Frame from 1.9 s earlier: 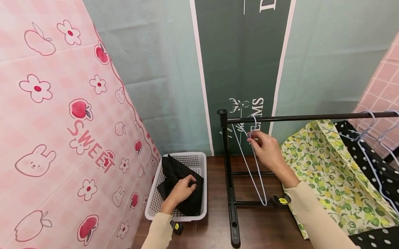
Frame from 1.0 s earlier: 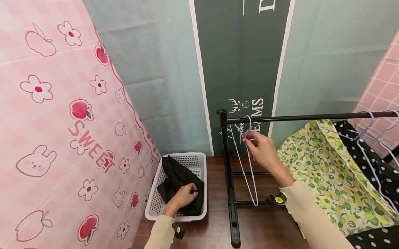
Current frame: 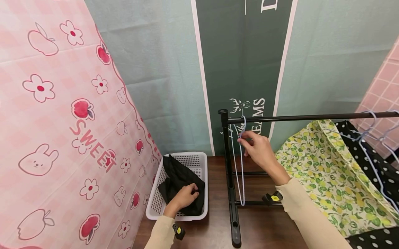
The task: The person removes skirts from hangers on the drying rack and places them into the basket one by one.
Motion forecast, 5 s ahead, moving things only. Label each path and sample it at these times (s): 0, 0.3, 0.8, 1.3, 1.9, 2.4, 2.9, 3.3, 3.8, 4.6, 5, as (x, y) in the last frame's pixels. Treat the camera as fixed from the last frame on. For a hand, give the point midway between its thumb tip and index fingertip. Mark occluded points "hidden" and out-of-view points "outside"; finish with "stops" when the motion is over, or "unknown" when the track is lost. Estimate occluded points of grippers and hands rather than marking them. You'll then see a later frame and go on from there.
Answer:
left hand: (202, 195) (202, 194) (205, 185) (209, 174) (217, 160) (223, 149) (225, 144) (226, 139) (229, 136) (232, 135) (232, 136)
right hand: (244, 139) (244, 139) (245, 139) (246, 139) (247, 139) (248, 139) (252, 139) (260, 140) (272, 140) (295, 139) (304, 138)

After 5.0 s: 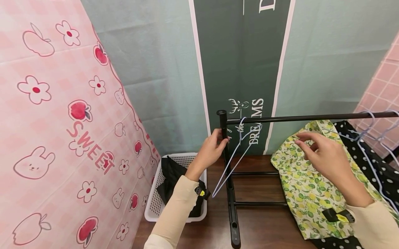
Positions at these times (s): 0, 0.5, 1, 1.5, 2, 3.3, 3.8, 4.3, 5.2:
lemon print skirt: (319, 185) (319, 185) (319, 185) (319, 185) (319, 185) (319, 185) (319, 185) (319, 185) (315, 175)
light blue wire hanger: (360, 140) (360, 140) (360, 140) (360, 140) (360, 140) (360, 140) (359, 135) (358, 134) (357, 133)
right hand: (303, 139) (316, 138) (329, 140) (346, 140) (359, 139) (371, 145) (371, 145) (368, 144) (368, 141)

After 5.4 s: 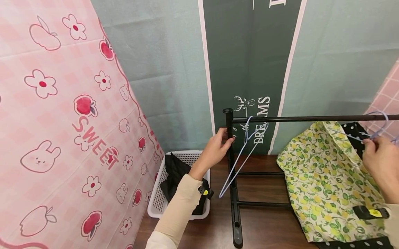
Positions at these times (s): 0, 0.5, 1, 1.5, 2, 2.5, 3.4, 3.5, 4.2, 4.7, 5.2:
lemon print skirt: (330, 182) (330, 181) (330, 178) (330, 176) (332, 177) (332, 178) (325, 179) (324, 179) (322, 182) (318, 184) (313, 188)
light blue wire hanger: (374, 136) (373, 135) (372, 131) (372, 130) (372, 133) (370, 135) (361, 136) (361, 136) (356, 138) (352, 139) (345, 141)
left hand: (237, 136) (237, 136) (238, 135) (237, 135) (237, 135) (237, 135) (234, 137) (233, 138) (235, 140) (241, 144) (246, 147)
right hand: (380, 143) (379, 142) (379, 137) (379, 134) (378, 136) (376, 137) (367, 138) (366, 138) (361, 142) (357, 143) (352, 145)

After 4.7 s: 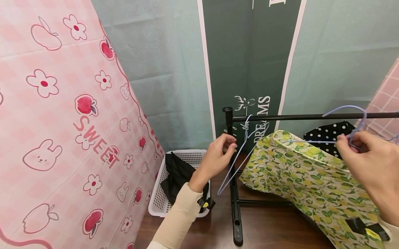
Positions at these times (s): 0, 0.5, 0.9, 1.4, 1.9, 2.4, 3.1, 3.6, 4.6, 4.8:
lemon print skirt: (316, 183) (311, 188) (310, 189) (306, 190) (302, 191) (300, 193) (293, 194) (290, 193) stops
light blue wire hanger: (350, 140) (342, 142) (332, 142) (322, 143) (313, 143) (309, 143) (304, 142) stops
left hand: (241, 144) (245, 147) (249, 151) (251, 153) (252, 155) (250, 158) (246, 160) (244, 160) (240, 162) (239, 162)
right hand: (355, 143) (350, 145) (341, 146) (328, 147) (317, 146) (313, 145) (303, 141) stops

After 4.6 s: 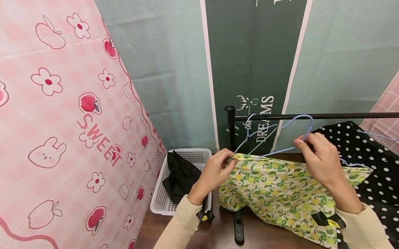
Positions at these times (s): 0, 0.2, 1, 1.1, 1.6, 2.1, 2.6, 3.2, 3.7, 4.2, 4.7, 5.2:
light blue wire hanger: (304, 143) (305, 143) (306, 142) (306, 143) (303, 140) (308, 139) (308, 139) (310, 139) (312, 138) (309, 140) (300, 143) (302, 143)
left hand: (242, 162) (241, 162) (240, 161) (240, 161) (239, 162) (236, 164) (233, 166) (232, 167) (231, 168) (235, 166) (243, 166) (239, 167)
right hand: (304, 143) (305, 143) (306, 142) (305, 141) (301, 139) (307, 137) (308, 137) (311, 136) (313, 135) (307, 138) (297, 143) (298, 142)

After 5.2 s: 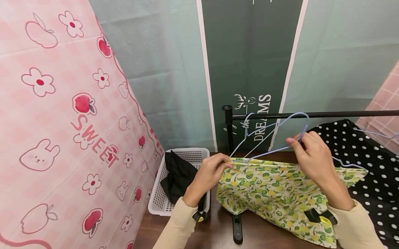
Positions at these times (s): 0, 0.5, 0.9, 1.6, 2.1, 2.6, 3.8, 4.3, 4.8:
left hand: (237, 167) (234, 167) (235, 167) (233, 166) (231, 163) (231, 162) (230, 167) stops
right hand: (296, 142) (301, 142) (304, 142) (302, 141) (299, 141) (298, 140) (303, 139) stops

